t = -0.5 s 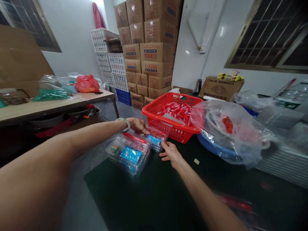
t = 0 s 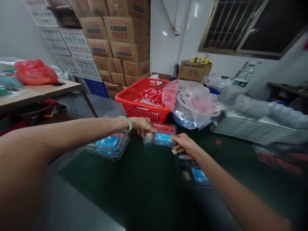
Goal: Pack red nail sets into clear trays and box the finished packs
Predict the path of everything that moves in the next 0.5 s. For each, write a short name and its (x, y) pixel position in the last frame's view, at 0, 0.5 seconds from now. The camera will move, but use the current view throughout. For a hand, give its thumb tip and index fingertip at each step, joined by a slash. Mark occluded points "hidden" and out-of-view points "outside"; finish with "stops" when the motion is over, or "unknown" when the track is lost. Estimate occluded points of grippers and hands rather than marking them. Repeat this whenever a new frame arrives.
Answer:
left hand: (158, 132)/(148, 134) (161, 149)/(169, 126)

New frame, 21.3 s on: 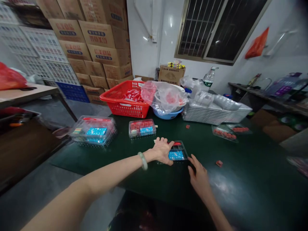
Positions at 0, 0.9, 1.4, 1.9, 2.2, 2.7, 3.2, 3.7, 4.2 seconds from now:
clear tray with blue packet and red tool: (173, 152) (151, 167) (177, 169) (178, 172) stops
clear lid with red nails: (224, 133) (224, 133) (225, 128) (216, 139) (204, 158) (153, 180) (179, 184) (184, 167) (181, 167)
left hand: (173, 165)/(174, 142) (141, 184)/(151, 157) (167, 167)/(178, 161) (162, 152)/(162, 140) (180, 174)/(170, 144) (145, 179)/(145, 140) (150, 169)/(164, 151) (164, 162)/(159, 172) (166, 168)/(161, 161)
right hand: (191, 166)/(191, 155) (188, 174)/(186, 163) (225, 139)/(223, 136) (223, 148)/(222, 148) (213, 182)/(207, 177) (159, 203)/(158, 190) (182, 215)/(181, 204) (194, 158)/(195, 148) (191, 164)/(191, 157)

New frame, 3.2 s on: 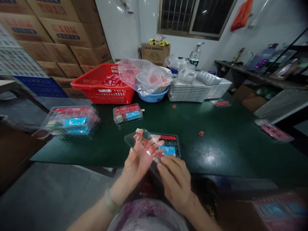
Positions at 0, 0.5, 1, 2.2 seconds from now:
clear tray with blue packet and red tool: (167, 147) (167, 147) (163, 147) (168, 121)
clear lid with red nails: (145, 146) (163, 138) (163, 140) (170, 116)
clear lid with red nails: (221, 103) (221, 103) (221, 103) (216, 110)
left hand: (129, 145)/(146, 129) (149, 140)/(145, 149) (152, 145)/(148, 140) (167, 127)/(170, 118)
right hand: (163, 175)/(158, 166) (176, 132)/(177, 124) (175, 138)/(176, 133) (216, 118)/(213, 117)

